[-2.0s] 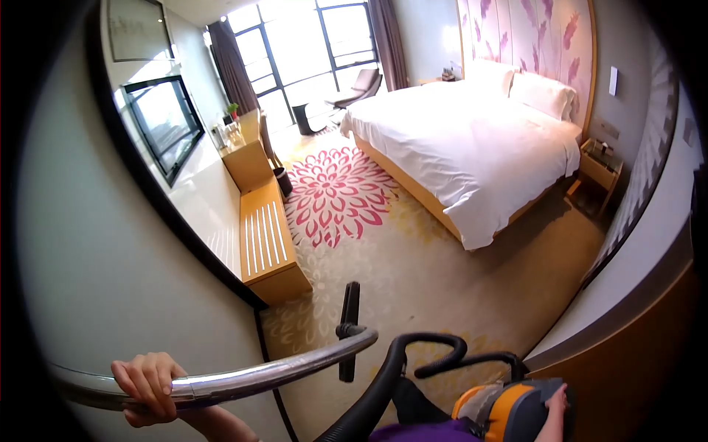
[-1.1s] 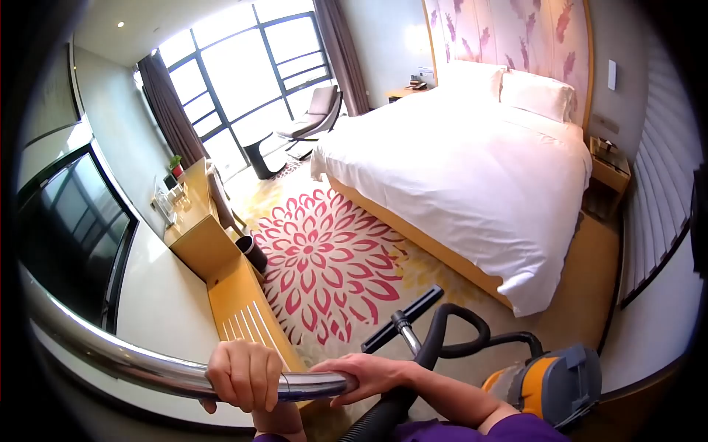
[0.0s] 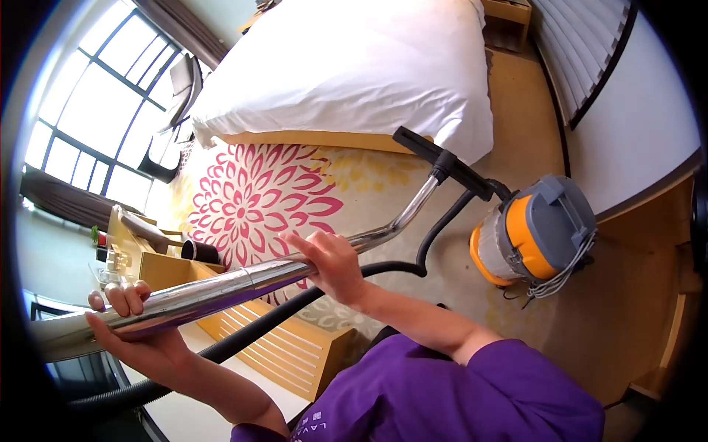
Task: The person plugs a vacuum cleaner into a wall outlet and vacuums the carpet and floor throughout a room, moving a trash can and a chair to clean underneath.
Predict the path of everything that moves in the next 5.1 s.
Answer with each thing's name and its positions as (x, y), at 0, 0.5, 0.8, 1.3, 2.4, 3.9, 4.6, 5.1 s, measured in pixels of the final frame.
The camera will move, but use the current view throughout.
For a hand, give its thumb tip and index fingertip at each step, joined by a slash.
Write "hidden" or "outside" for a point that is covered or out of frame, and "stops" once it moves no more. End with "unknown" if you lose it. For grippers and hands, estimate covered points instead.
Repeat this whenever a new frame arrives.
orange and grey vacuum canister: (533, 232) (533, 232) (533, 232) (533, 232) (533, 232) (440, 188) (429, 161) (429, 161)
chrome vacuum wand with floor head and hose: (257, 281) (269, 282) (268, 248) (265, 193) (307, 140) stops
vacuum power cord with plug: (562, 274) (562, 274) (562, 274) (562, 274) (562, 274) (625, 241) (581, 97) (549, 61)
left hand: (96, 317)/(98, 294) (98, 350)/(91, 318) (129, 190)/(139, 196) (172, 147)/(179, 142) (450, 129)/(451, 123) (421, 176)/(424, 164) (592, 100)/(588, 102) (532, 44)/(521, 41)
right hand: (302, 260)/(289, 235) (330, 283)/(318, 260) (359, 276)/(362, 250) (518, 303)/(518, 298) (558, 287)/(570, 290) (639, 250)/(633, 254) (592, 109)/(585, 106) (586, 73)/(581, 71)

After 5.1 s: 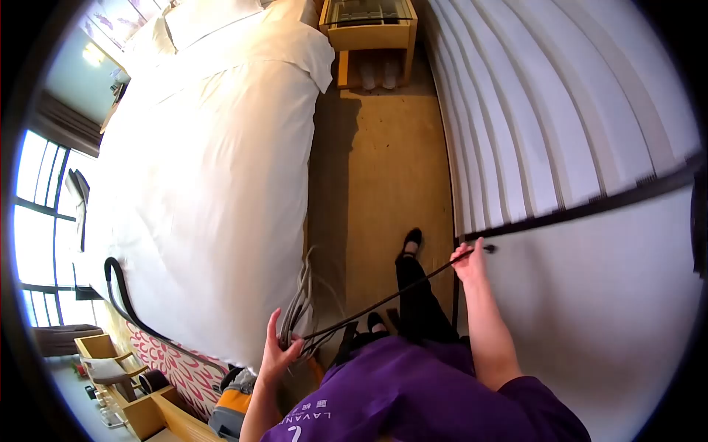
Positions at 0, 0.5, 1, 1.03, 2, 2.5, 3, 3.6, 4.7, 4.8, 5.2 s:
vacuum power cord with plug: (360, 313) (424, 102) outside outside outside outside (372, 2) (347, 304) stops
left hand: (300, 338)/(286, 316) (328, 167)/(323, 179) outside outside outside outside outside (318, 45)/(316, 47) (457, 300)/(454, 299) (470, 324)/(467, 320) (460, 373)/(459, 368)
right hand: (483, 237)/(468, 246) (443, 38)/(442, 44) outside outside outside outside outside (363, 7)/(361, 8) (329, 285)/(327, 284) (324, 332)/(324, 333) (257, 441)/(257, 438)

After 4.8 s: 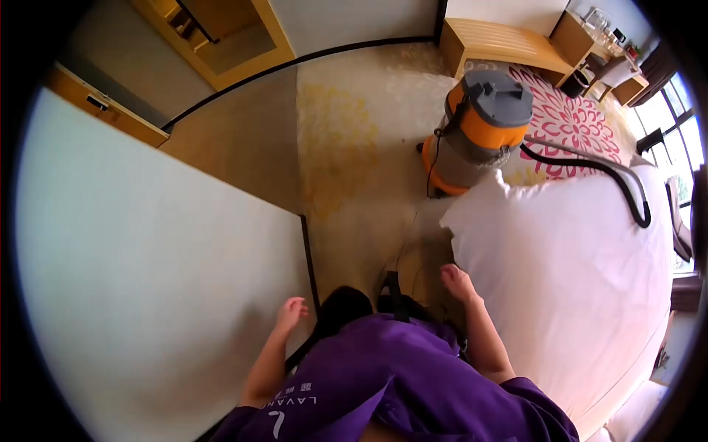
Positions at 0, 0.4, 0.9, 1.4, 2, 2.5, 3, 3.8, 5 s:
orange and grey vacuum canister: (481, 127) (481, 127) (483, 115) (485, 113) (492, 107) (513, 117) (519, 117) (589, 105) (641, 128)
chrome vacuum wand with floor head and hose: (575, 150) (575, 150) (575, 150) (575, 150) (575, 150) (592, 167) (607, 126) (650, 89) (665, 115)
left hand: (300, 300)/(304, 300) (292, 226)/(294, 230) (358, 22)/(359, 26) (398, 22)/(394, 25) (552, 40)/(550, 43) (599, 157)/(607, 156) (607, 100)/(608, 104) (650, 77)/(648, 75) (668, 105)/(669, 106)
right hand: (444, 273)/(444, 269) (491, 106)/(489, 108) (505, 86)/(524, 83) (515, 89)/(535, 89) (521, 87)/(539, 99) (537, 97)/(550, 110) (539, 87)/(548, 95) (621, 112)/(626, 118) (654, 123)/(657, 129)

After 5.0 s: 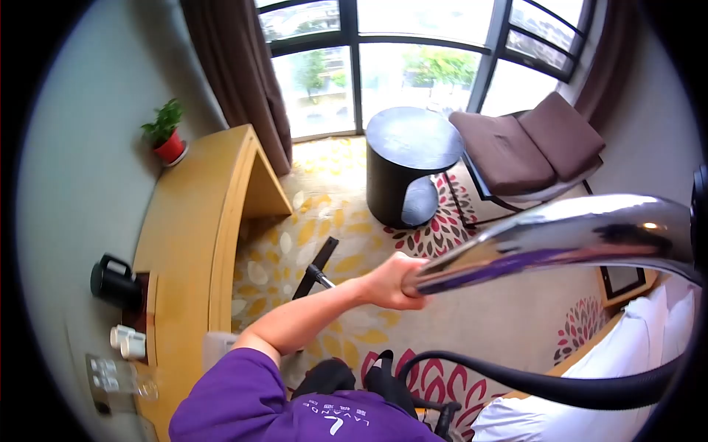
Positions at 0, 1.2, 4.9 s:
orange and grey vacuum canister: (437, 429) outside hidden
chrome vacuum wand with floor head and hose: (426, 278) (395, 224) hidden
left hand: (427, 302)/(428, 286) (438, 194)/(432, 190) unknown
right hand: (452, 409)/(467, 389) outside unknown

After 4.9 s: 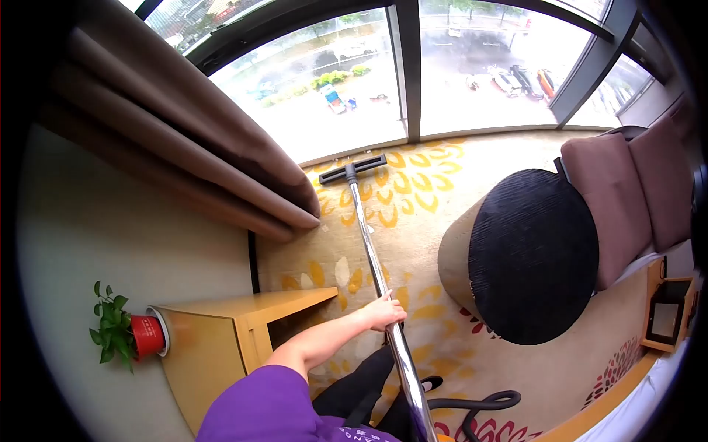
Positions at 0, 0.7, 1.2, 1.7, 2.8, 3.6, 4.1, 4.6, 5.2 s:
chrome vacuum wand with floor head and hose: hidden (384, 293) (390, 290) (388, 295) (372, 300) (430, 389) (400, 379) (442, 432) (488, 199)

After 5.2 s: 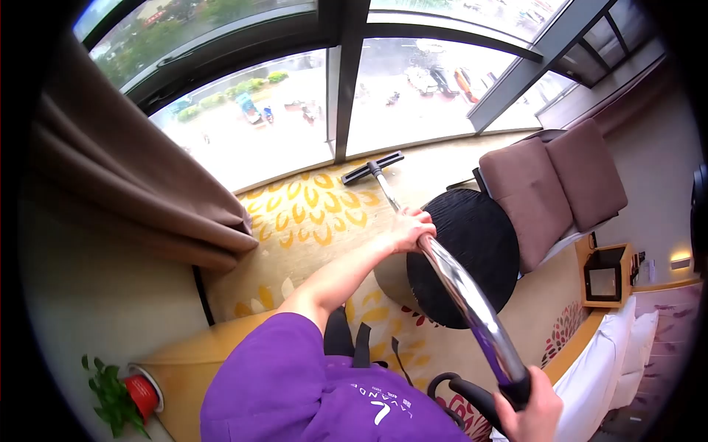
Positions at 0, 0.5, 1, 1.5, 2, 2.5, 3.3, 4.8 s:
chrome vacuum wand with floor head and hose: (429, 245) (416, 248) (419, 216) (447, 230) (488, 162) (511, 119) (512, 134) (311, 252)
left hand: (423, 247)/(428, 239) (409, 268)/(417, 256) (412, 233)/(418, 221) (433, 250)/(441, 241) (474, 186)/(475, 178) (504, 148)/(505, 140) (504, 156)/(507, 151) (322, 257)/(315, 251)
right hand: (498, 393)/(523, 369) (480, 413)/(499, 378) (467, 347)/(493, 322) (555, 392)/(576, 344) (623, 246)/(620, 203) (630, 154)/(625, 138) (586, 176)/(588, 155) (496, 252)/(469, 215)

